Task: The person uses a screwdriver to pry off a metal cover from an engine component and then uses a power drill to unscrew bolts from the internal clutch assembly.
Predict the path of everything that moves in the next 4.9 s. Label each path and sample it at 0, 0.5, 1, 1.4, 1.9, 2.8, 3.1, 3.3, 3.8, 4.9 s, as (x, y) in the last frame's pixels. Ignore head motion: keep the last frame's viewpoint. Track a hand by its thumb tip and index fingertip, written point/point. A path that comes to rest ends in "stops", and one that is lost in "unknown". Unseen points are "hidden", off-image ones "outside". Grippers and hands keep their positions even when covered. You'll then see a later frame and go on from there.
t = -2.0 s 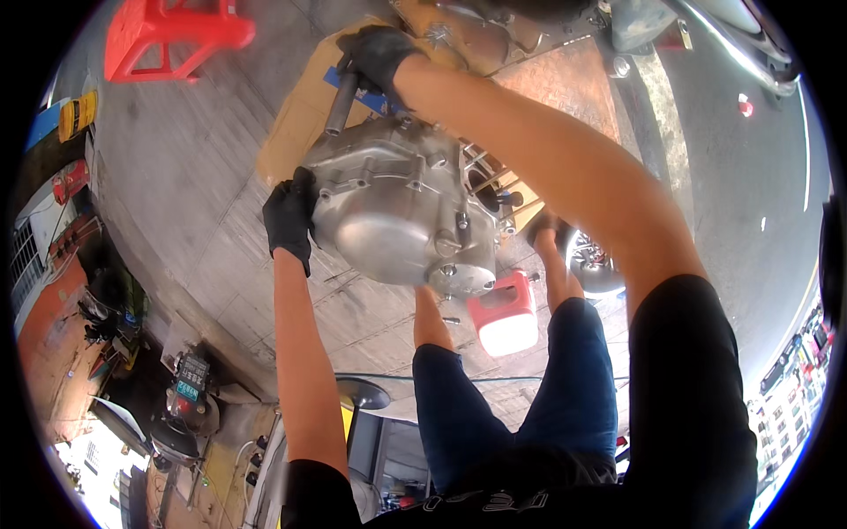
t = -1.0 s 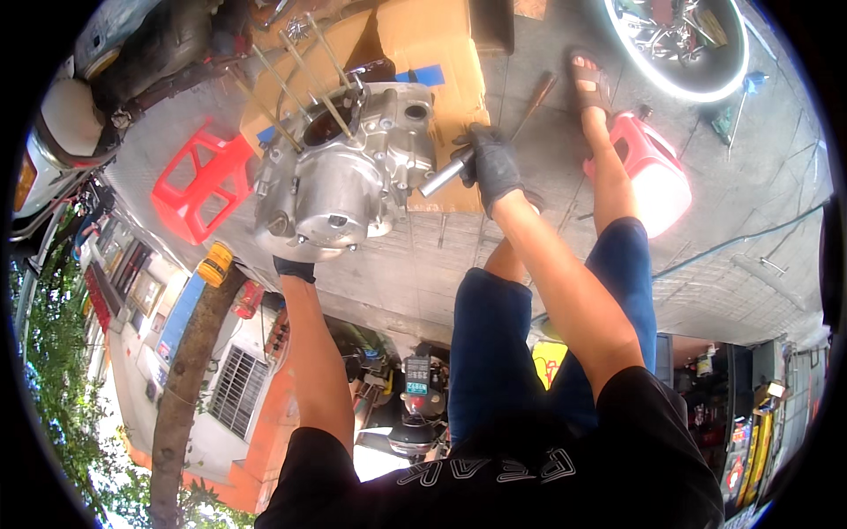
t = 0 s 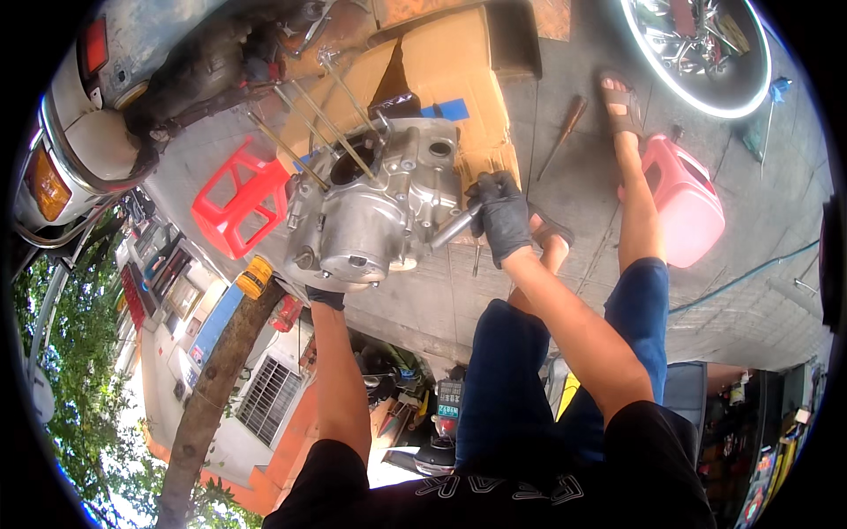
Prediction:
silver engine crankcase with metal cover: (371, 205) (381, 207) (396, 200) (382, 199) (363, 205) (320, 181) (329, 156) (342, 172) (352, 184) (346, 177)
short cylindrical steel tool: (455, 226) (498, 208) (508, 115) (720, 149) (707, 157) (687, 168) hidden hidden hidden hidden
green-handled screwdriver: hidden hidden hidden hidden hidden (635, 3) hidden hidden hidden (533, 204)
left hand: (322, 250)/(328, 239) (322, 243)/(332, 229) (332, 257)/(331, 246) (317, 257)/(321, 246) (308, 257)/(312, 244) (284, 253)/(287, 230) (272, 235)/(276, 211) (283, 251)/(286, 227) (302, 270)/(300, 246) (303, 258)/(298, 237)
right hand: (478, 176)/(479, 185) (523, 161)/(523, 171) (513, 149)/(511, 156) (718, 167)/(724, 166) (700, 231)/(703, 236) (690, 187)/(691, 187) (683, 136)/(679, 124) (650, 14)/(647, 8) (634, 2)/outside (569, 228)/(559, 191)

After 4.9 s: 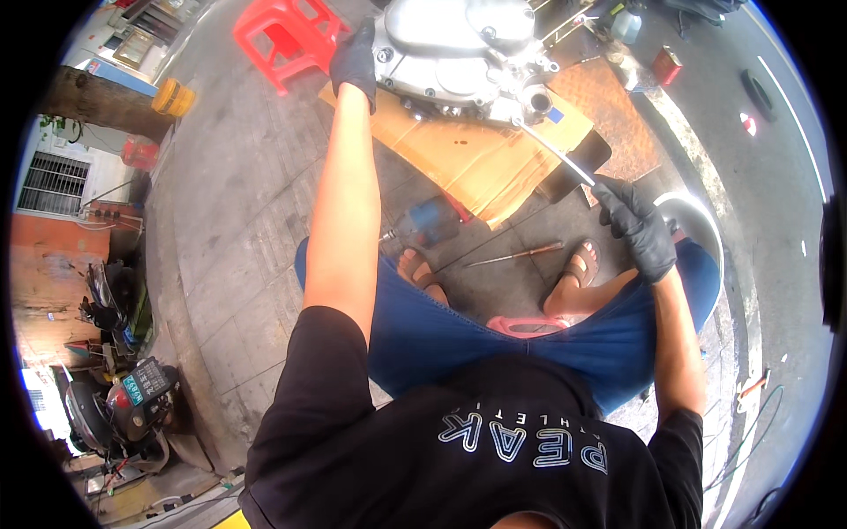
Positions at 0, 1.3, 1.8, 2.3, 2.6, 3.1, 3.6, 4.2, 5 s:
green-handled screwdriver: (580, 172) (558, 135) (550, 129) (584, 126) (562, 133) (552, 122) (550, 116) (551, 120) (629, 122)
left hand: (363, 23)/(365, 29) (347, 17)/(374, 19) (360, 15)/(390, 19) (360, 14)/(387, 20) (362, 11)/(389, 19) (366, 10)/(388, 19) (368, 12)/(390, 19) stops
right hand: (602, 198)/(597, 187) (586, 159)/(584, 146) (572, 150)/(572, 136) (602, 154)/(605, 130) (586, 159)/(584, 133) (572, 145)/(574, 125) (568, 138)/(571, 118) (569, 137)/(573, 125) (633, 139)/(621, 142)

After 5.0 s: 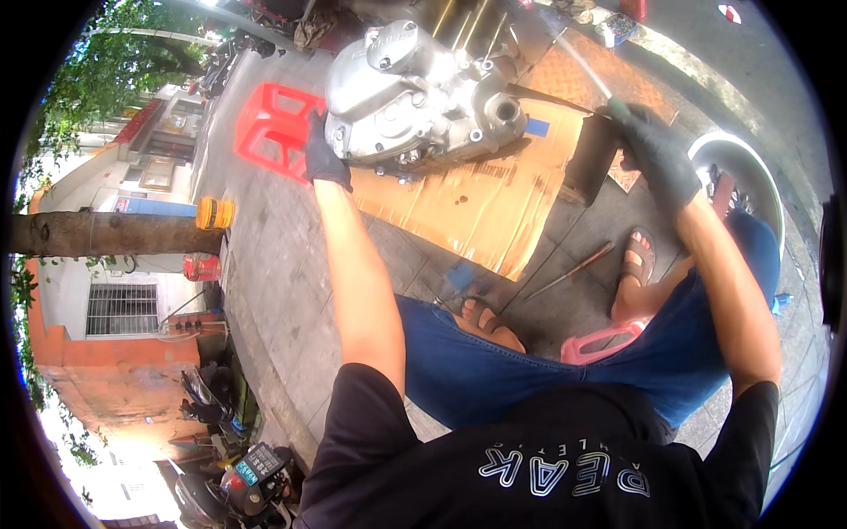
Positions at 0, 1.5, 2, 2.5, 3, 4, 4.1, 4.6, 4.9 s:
silver engine crankcase with metal cover: (413, 99) (426, 107) (440, 105) (437, 106) (391, 102) (391, 102) (391, 102) (391, 102) (403, 106)
green-handled screwdriver: (602, 87) (499, 58) (502, 58) (502, 60) hidden hidden hidden hidden (509, 59)
left hand: (310, 114)/(333, 103) (298, 115)/(314, 105) (301, 115)/(314, 110) (296, 118)/(314, 106) (544, 50)/(509, 20) (514, 53)/(501, 43) (513, 48)/(500, 37) (524, 57)/(502, 34) (290, 133)/(304, 135)
right hand: (616, 108)/(608, 115) (534, 38)/(488, 27) (519, 43)/(503, 22) (507, 48)/(502, 28) (491, 4)/(479, 0) outside outside (511, 20)/(508, 16) (503, 11)/(505, 15)

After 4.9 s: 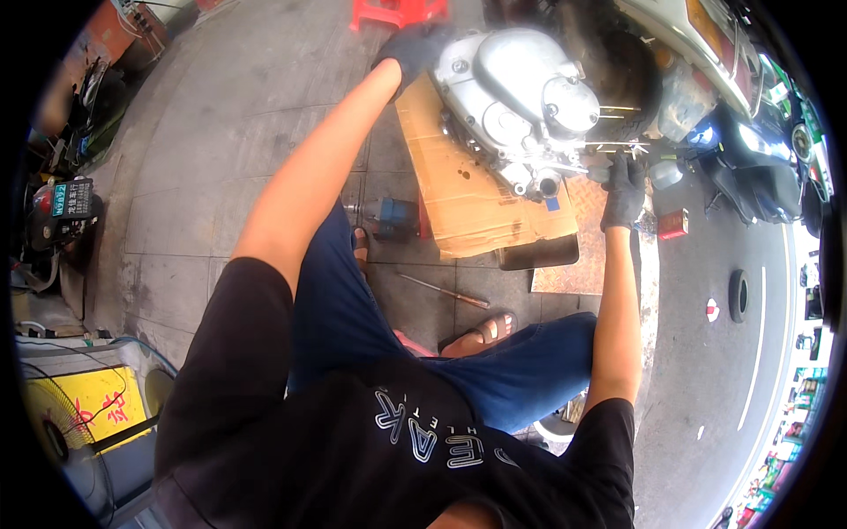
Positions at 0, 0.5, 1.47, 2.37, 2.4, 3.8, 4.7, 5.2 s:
silver engine crankcase with metal cover: (513, 106) (524, 108) (518, 95) (470, 122) (468, 122) (490, 134) (486, 133) (478, 132)
green-handled screwdriver: (585, 171) (580, 175) (572, 165) (559, 170) (560, 168) (573, 184) (581, 18) (568, 14)
left hand: (466, 30)/(459, 36) (499, 41)/(485, 46) (498, 30)/(492, 40) (449, 47)/(445, 61) (448, 48)/(444, 62) (484, 63)/(457, 71) (488, 63)/(464, 71) (488, 64)/(464, 74)
right hand: (622, 157)/(617, 157) (628, 145)/(619, 138) (620, 126)/(609, 127) (594, 144)/(582, 148) (595, 144)/(583, 147) (605, 172)/(589, 171) (626, 16)/(618, 22) (600, 9)/(595, 13)

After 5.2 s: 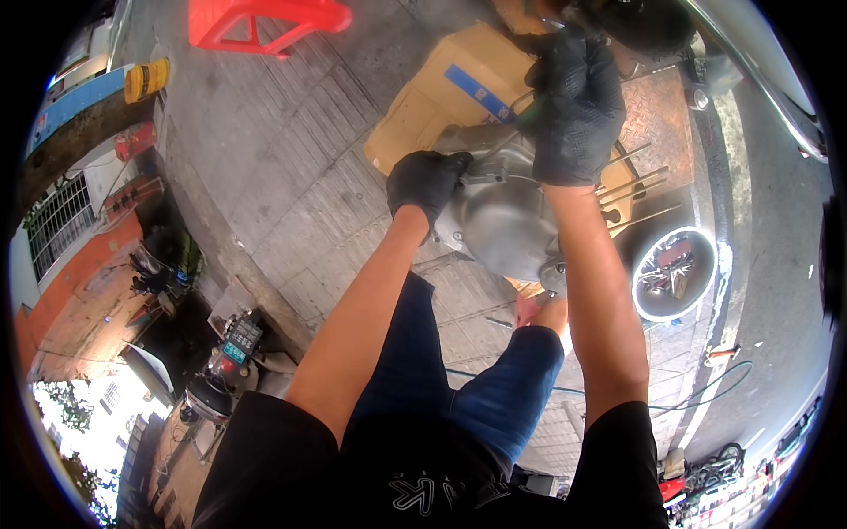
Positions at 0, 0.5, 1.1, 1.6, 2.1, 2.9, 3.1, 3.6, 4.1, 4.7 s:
silver engine crankcase with metal cover: (503, 212) (514, 208) (512, 202) (499, 200) (465, 175) (485, 184) (481, 183) (464, 179) (461, 184) (461, 187)
green-handled screwdriver: (517, 130) (515, 114) (512, 103) (659, 223) (602, 302) (593, 298) (584, 289) (583, 283) (617, 298) (608, 283)
left hand: (466, 157)/(453, 175) (458, 157)/(447, 170) (455, 157)/(439, 174) (430, 145)/(429, 152) (406, 133)/(418, 131) (465, 153)/(465, 142) (453, 156)/(449, 136) (416, 135)/(425, 131) (407, 142)/(418, 139) (403, 143)/(417, 141)
right hand: (562, 38)/(554, 30) (546, 29)/(544, 40) (516, 33)/(524, 41) (693, 229)/(695, 215) (632, 312)/(627, 308) (616, 304)/(611, 300) (612, 295)/(607, 290) (615, 286)/(608, 282) (639, 315)/(638, 314) (638, 294)/(632, 291)

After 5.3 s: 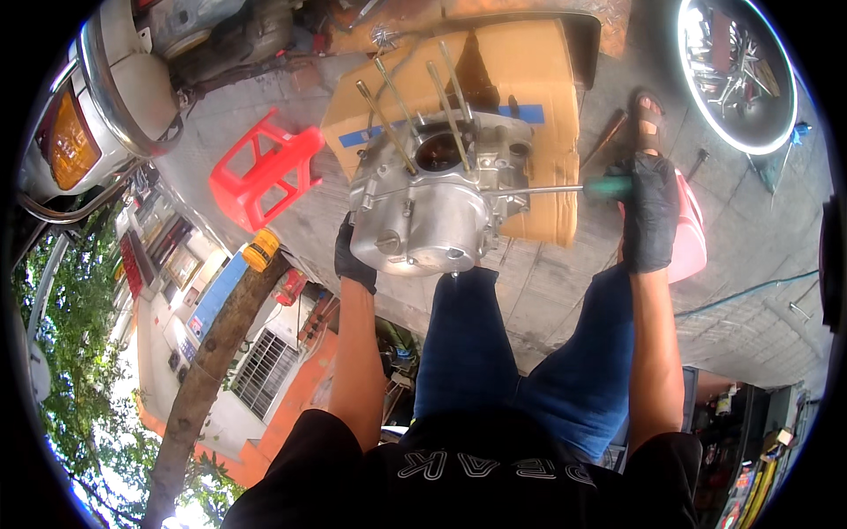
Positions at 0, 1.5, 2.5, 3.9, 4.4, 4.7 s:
green-handled screwdriver: (574, 189) (560, 218) (417, 181) (337, 177) (301, 175) (423, 129)
left hand: (347, 222)/(361, 208) (365, 206)/(366, 189) (371, 208)/(386, 212) stops
right hand: (638, 162)/(633, 160) (607, 187)/(602, 192) (421, 129)/(435, 86) (292, 149)/(306, 138) (259, 150)/(259, 136) (432, 37)/(446, 32)

